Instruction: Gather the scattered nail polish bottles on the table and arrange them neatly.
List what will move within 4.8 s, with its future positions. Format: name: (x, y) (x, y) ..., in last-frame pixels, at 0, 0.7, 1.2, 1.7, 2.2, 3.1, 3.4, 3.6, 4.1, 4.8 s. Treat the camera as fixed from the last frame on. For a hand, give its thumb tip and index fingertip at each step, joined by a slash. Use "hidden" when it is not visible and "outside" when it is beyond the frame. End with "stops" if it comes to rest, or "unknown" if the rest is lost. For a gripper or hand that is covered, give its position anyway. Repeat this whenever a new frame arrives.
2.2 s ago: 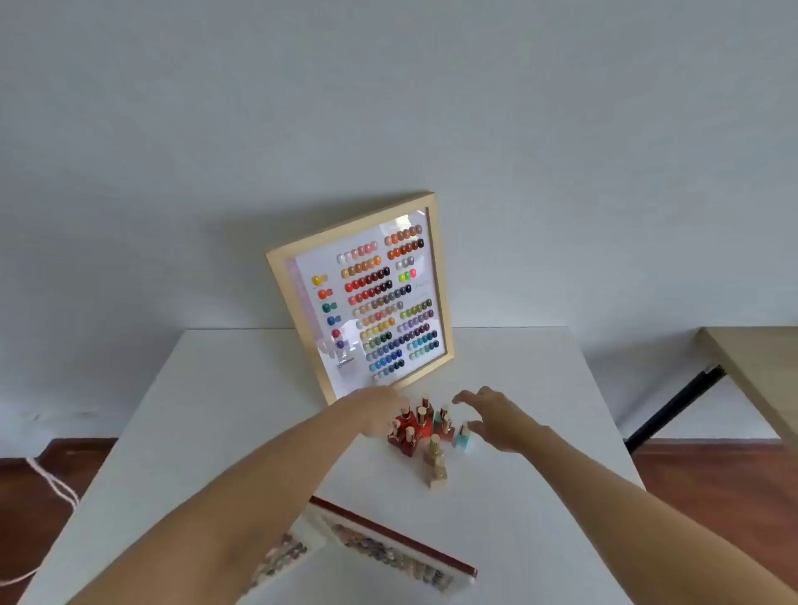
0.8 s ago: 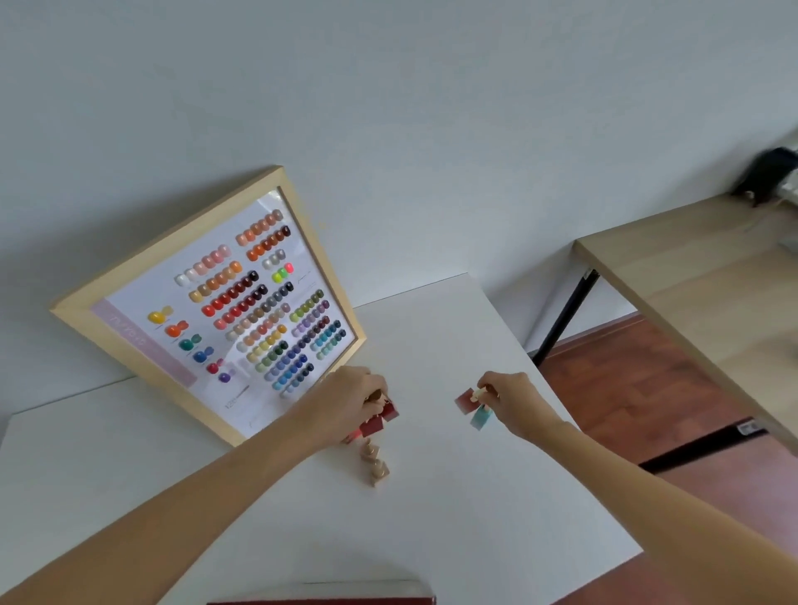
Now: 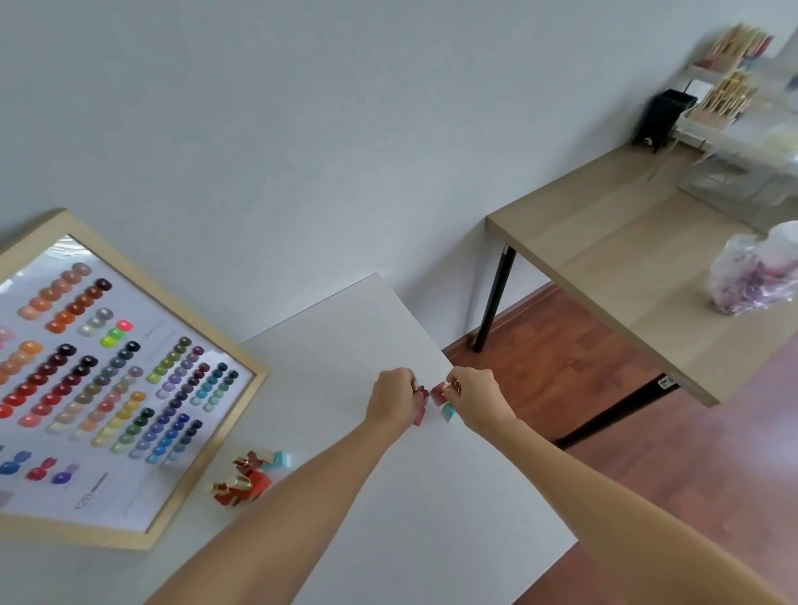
pair of dark red nail polish bottles: (419, 407) (434, 393) stops
teal nail polish bottle: (279, 460) (279, 460) (279, 460) (279, 460) (324, 462) (406, 464) (471, 456) (478, 444) (471, 433) hidden
dusty rose nail polish bottle: (249, 463) (249, 463) (248, 463) (246, 463) (244, 463) (388, 449) (458, 437) (465, 426) (465, 415) hidden
bright red nail polish bottle: (234, 493) (234, 493) (234, 493) (234, 493) (232, 508) (329, 467) (404, 450) (432, 441) (436, 433) (440, 424)
bright red nail polish bottle: (254, 484) (254, 484) (254, 484) (254, 484) (248, 498) (343, 461) (416, 447) (440, 437) (456, 429) (454, 421)
left hand: (416, 390)/(413, 394) (445, 400)/(433, 395) (299, 419)/(296, 396) (234, 495)/(248, 459) (214, 500)/(239, 469) (324, 455)/(328, 445) (404, 434)/(405, 427) (431, 422)/(434, 415) (451, 414)/(454, 401) (361, 430)/(365, 413)
right hand: (453, 385)/(452, 388) (456, 377)/(453, 388) (394, 399)/(385, 382) (275, 460)/(261, 433) (248, 464)/(226, 446) (400, 437)/(395, 441) (476, 433)/(470, 432) (487, 424)/(483, 427) (482, 418)/(474, 416) (459, 440)/(455, 408)

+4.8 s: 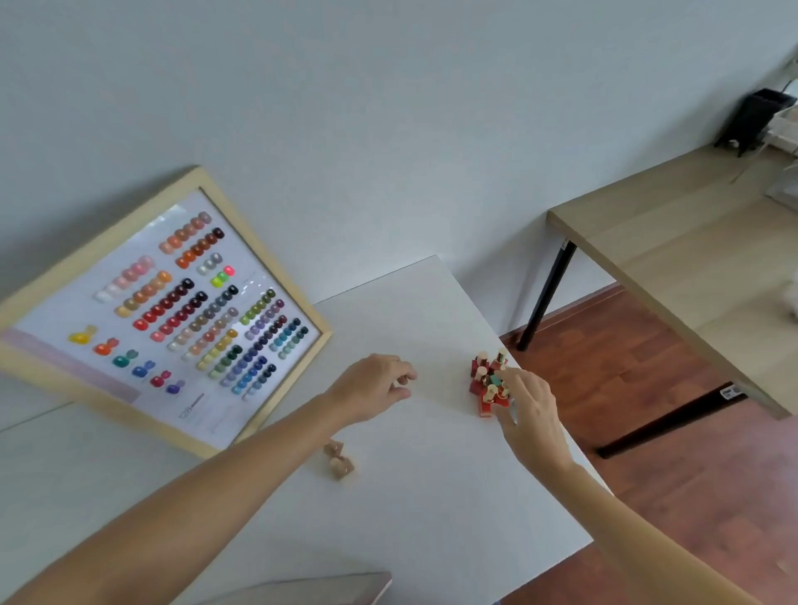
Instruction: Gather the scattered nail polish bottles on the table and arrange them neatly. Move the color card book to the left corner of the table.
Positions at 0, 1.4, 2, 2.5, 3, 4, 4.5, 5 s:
red-covered color card book: (305, 591) (305, 591) (305, 591) (305, 591) (305, 591) (253, 570) (218, 573) outside
beige nail polish bottle: (333, 448) (395, 424) (457, 395) (463, 395) (469, 405) hidden hidden hidden
beige nail polish bottle: (342, 467) (429, 438) (475, 413) (477, 413) (481, 423) hidden hidden hidden
left hand: (408, 389)/(412, 375) (392, 417)/(390, 409) (455, 390)/(453, 386) (465, 395)/(462, 391) (418, 405)/(420, 379) outside outside outside
right hand: (499, 409)/(498, 379) (426, 436)/(434, 437) (471, 413)/(478, 415) (471, 413)/(478, 412) (491, 426)/(500, 427) outside outside outside

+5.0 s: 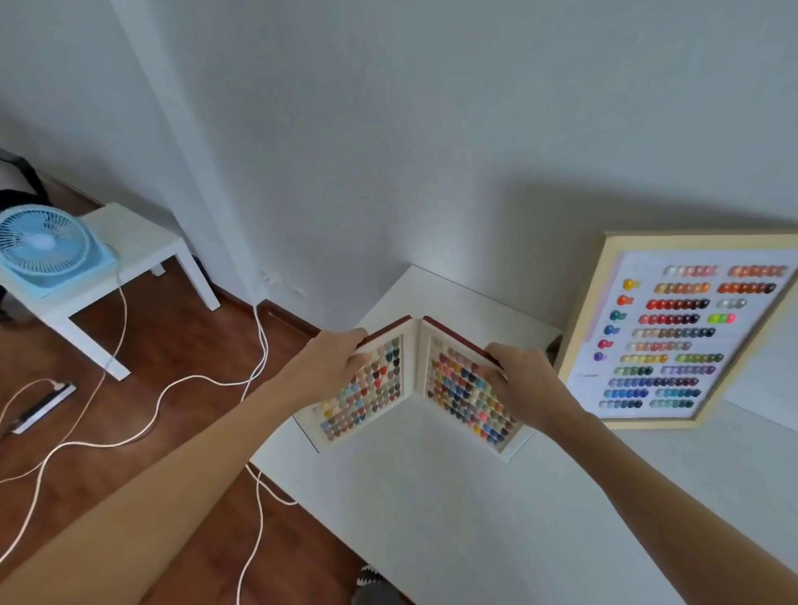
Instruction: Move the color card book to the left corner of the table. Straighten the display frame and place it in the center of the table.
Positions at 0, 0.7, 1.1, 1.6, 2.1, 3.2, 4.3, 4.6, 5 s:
wooden framed nail color chart: (673, 331) (673, 331) (673, 331) (673, 331) (673, 331) (648, 320) (666, 301) (663, 302) (657, 301)
red-covered color card book: (416, 380) (379, 318) (377, 314) (362, 318) stops
left hand: (369, 354)/(364, 351) (344, 283)/(339, 286) (347, 283)/(340, 284) (445, 280)/(440, 250) (588, 355)/(564, 297) (576, 309)/(568, 259) (586, 275)/(589, 228) (583, 275)/(585, 230) (581, 287)/(578, 235)
right hand: (476, 365)/(476, 364) (416, 281)/(418, 282) (414, 279)/(418, 279) (485, 301)/(483, 292) (703, 366)/(702, 354) (743, 359)/(754, 349) (754, 353)/(768, 342) (752, 353)/(769, 341) (740, 361)/(778, 343)

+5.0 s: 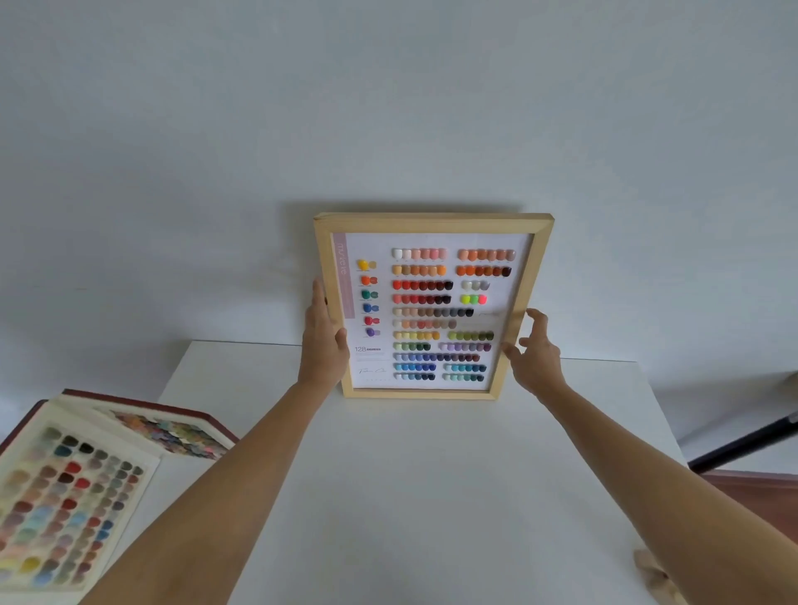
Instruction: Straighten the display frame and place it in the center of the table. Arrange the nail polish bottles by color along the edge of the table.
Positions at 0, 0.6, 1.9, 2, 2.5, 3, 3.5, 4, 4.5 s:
wooden framed nail color chart: (428, 307) (407, 297) stops
dusty rose nail polish bottle: hidden hidden (723, 547) (723, 547) (723, 547) (723, 547) (738, 556) (729, 555) (718, 478)
dusty rose nail polish bottle: hidden hidden outside outside (770, 539) (751, 534) (751, 551) (737, 547) (730, 463)
beige nail polish bottle: hidden (641, 552) (641, 552) (641, 552) (647, 555) (638, 553) (633, 549) (635, 551) (625, 463)
beige nail polish bottle: hidden (666, 595) (666, 595) (666, 595) (658, 579) (645, 577) (642, 573) (639, 573) (628, 481)
left hand: (348, 326)/(317, 276) (451, 427)/(438, 377) outside/(706, 597) outside/(701, 595) (697, 597)/(681, 569) (678, 601)/(671, 552) (670, 589)/(657, 553) (659, 588)/(650, 553) (647, 490)/(636, 469)
right hand: (505, 342)/(526, 313) (648, 458)/(645, 447) outside/(771, 594) (797, 597)/(789, 584) (756, 527)/(744, 517) (733, 519)/(717, 510) (749, 531)/(716, 522) (719, 571)/(697, 531) (704, 492)/(699, 471)

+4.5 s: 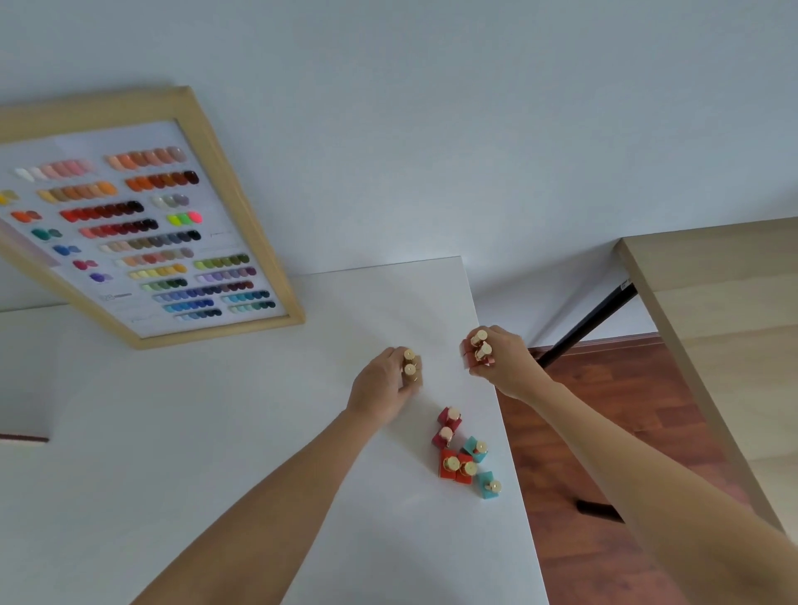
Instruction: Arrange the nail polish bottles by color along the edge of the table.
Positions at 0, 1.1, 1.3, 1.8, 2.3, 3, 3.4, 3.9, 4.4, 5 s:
teal nail polish bottle: (474, 449) (474, 449) (474, 449) (474, 449) (474, 449) (480, 444) (494, 460) (496, 458) (494, 439) (492, 439)
teal nail polish bottle: (487, 485) (487, 485) (487, 485) (487, 485) (487, 485) (487, 485) (487, 485) (490, 475) (492, 454) (488, 453)
dusty rose nail polish bottle: (484, 354) (458, 265) (457, 256) stops
dusty rose nail polish bottle: (476, 341) (456, 252) (455, 243) stops
beige nail polish bottle: (409, 357) (437, 255) (438, 246) stops
beige nail polish bottle: (409, 373) (440, 267) (439, 260) stops
left hand: (416, 380)/(412, 361) (445, 275)/(438, 263) (442, 268)/(438, 264) (439, 274)/(430, 264) (421, 372)/(431, 351) (442, 430)/(447, 418) (463, 412)/(450, 397) (447, 397)/(445, 394) (415, 428)/(448, 392) (434, 438)/(443, 411)
right hand: (472, 370)/(470, 351) (456, 276)/(456, 256) (461, 268)/(455, 264) (456, 272)/(455, 256) (490, 368)/(479, 355) (489, 446)/(474, 439) (517, 469)/(486, 453) (474, 485)/(491, 448) (482, 469)/(488, 431) (491, 455)/(486, 427)

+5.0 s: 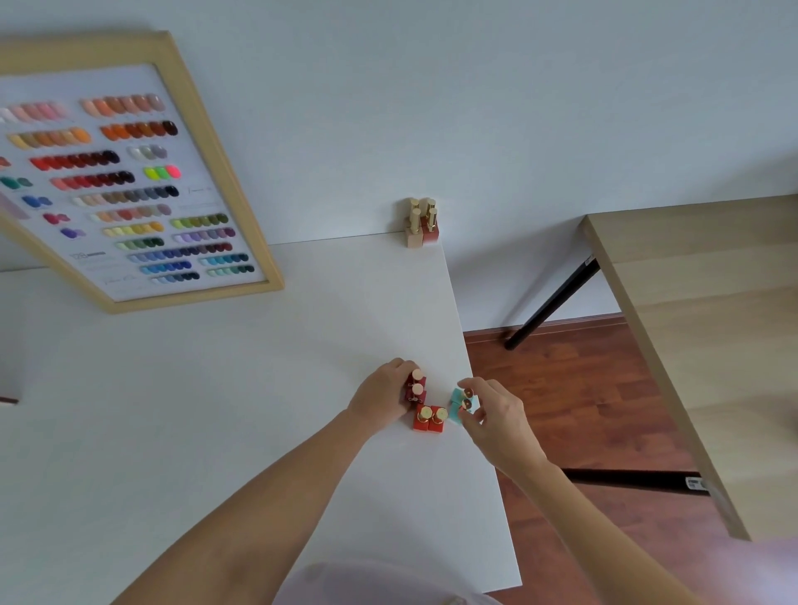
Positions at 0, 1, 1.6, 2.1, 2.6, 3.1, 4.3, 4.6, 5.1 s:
pair of dark red nail polish bottles: (415, 387) (381, 319) (371, 261) (371, 261) (376, 245) (378, 236) stops
teal nail polish bottle: (461, 397) (415, 299) (388, 246) (391, 248) (391, 230) (396, 222) stops
teal nail polish bottle: (458, 409) (418, 316) (392, 260) (395, 263) (395, 245) (399, 236) stops
bright red nail polish bottle: (423, 418) (423, 418) (423, 418) (423, 418) (423, 418) (423, 418) (423, 418) (424, 416) (397, 401)
left hand: (408, 399)/(416, 374) (382, 333)/(378, 309) (373, 272)/(368, 257) (384, 277)/(367, 257) (387, 259)/(376, 245) (395, 251)/(375, 242) (408, 387)/(418, 369) (428, 423)/(439, 401) (394, 390)/(390, 383)
right hand: (461, 410)/(456, 385) (426, 296)/(420, 294) (408, 252)/(395, 244) (405, 274)/(409, 246) (399, 254)/(408, 242) (421, 248)/(439, 226) (465, 365)/(456, 363) (455, 426)/(445, 411) (440, 415)/(433, 409)

